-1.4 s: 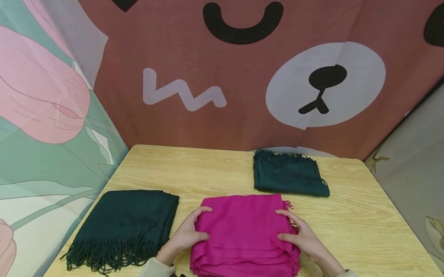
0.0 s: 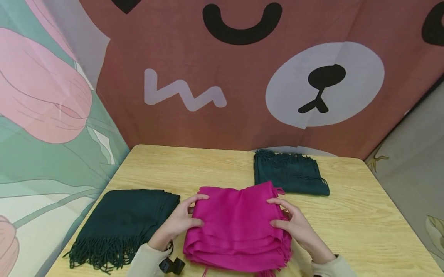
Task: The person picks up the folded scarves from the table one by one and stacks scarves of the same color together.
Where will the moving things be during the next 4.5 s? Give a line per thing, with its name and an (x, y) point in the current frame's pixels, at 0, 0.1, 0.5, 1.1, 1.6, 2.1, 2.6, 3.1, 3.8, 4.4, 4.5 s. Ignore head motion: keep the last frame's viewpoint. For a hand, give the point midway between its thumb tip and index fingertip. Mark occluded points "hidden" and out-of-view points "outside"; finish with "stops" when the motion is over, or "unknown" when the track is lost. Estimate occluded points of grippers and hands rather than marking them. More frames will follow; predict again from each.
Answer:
stack of folded magenta scarves: (238, 227) (236, 226) (231, 220) (226, 211) (223, 201) (221, 192) (219, 183) (218, 177) (215, 169) stops
left hand: (209, 211) (207, 210) (202, 206) (198, 195) (196, 185) (194, 177) (192, 169) (192, 163) (192, 154) stops
right hand: (269, 211) (268, 210) (263, 204) (259, 195) (256, 186) (253, 179) (252, 171) (248, 164) (244, 158) stops

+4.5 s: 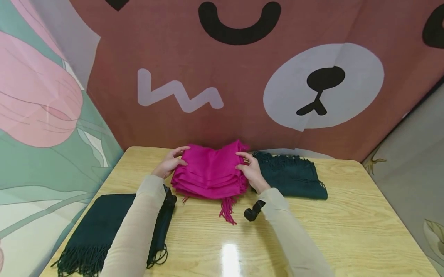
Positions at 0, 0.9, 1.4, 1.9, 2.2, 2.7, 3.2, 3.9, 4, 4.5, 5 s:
left hand: (190, 156) (184, 163) (182, 167) (178, 167) (179, 167) (189, 171) (196, 175) (206, 182) (207, 183) (217, 185) (230, 181)
right hand: (238, 160) (242, 164) (245, 165) (254, 170) (258, 174) (265, 179) (271, 183) (284, 191) (285, 192) (293, 194) (303, 188)

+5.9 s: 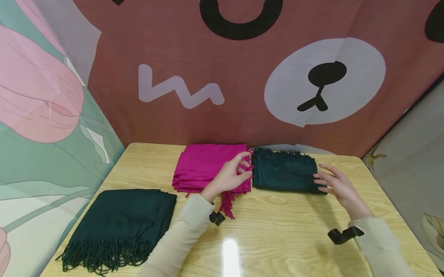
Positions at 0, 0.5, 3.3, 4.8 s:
smaller folded dark green scarf: (287, 172) (287, 172) (287, 178) (289, 181)
left hand: (254, 164) (259, 158) (270, 166) (265, 162)

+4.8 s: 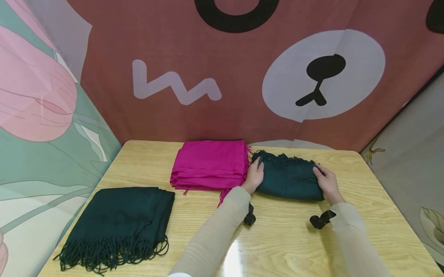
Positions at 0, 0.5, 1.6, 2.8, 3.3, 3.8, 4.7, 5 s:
smaller folded dark green scarf: (287, 177) (290, 176) (293, 180) (289, 188) (286, 190) (277, 195) (264, 207) (259, 211)
left hand: (264, 158) (263, 156) (263, 155) (265, 169) (261, 173) (252, 177) (239, 190) (236, 194)
right hand: (319, 164) (324, 162) (330, 162) (316, 172) (312, 175) (305, 179) (292, 190) (286, 194)

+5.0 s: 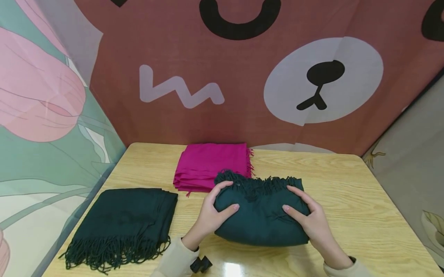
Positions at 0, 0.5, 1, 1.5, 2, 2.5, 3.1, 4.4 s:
smaller folded dark green scarf: (260, 211) (253, 221) (250, 229) (251, 233) stops
left hand: (238, 194) (233, 207) (232, 219) (227, 222) (212, 218) (197, 216) (176, 214) (119, 209)
right hand: (287, 195) (277, 205) (272, 214) (276, 220) (287, 223) (283, 220) (253, 223) (200, 219)

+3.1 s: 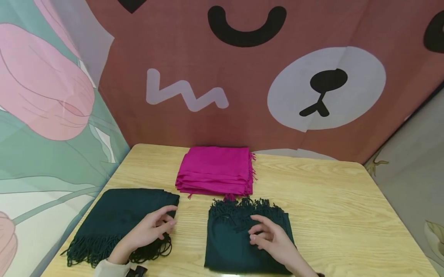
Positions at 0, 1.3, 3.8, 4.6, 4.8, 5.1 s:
left hand: (177, 214) (122, 208) (100, 202) (109, 206) stops
right hand: (253, 226) (201, 220) (164, 217) (157, 217) stops

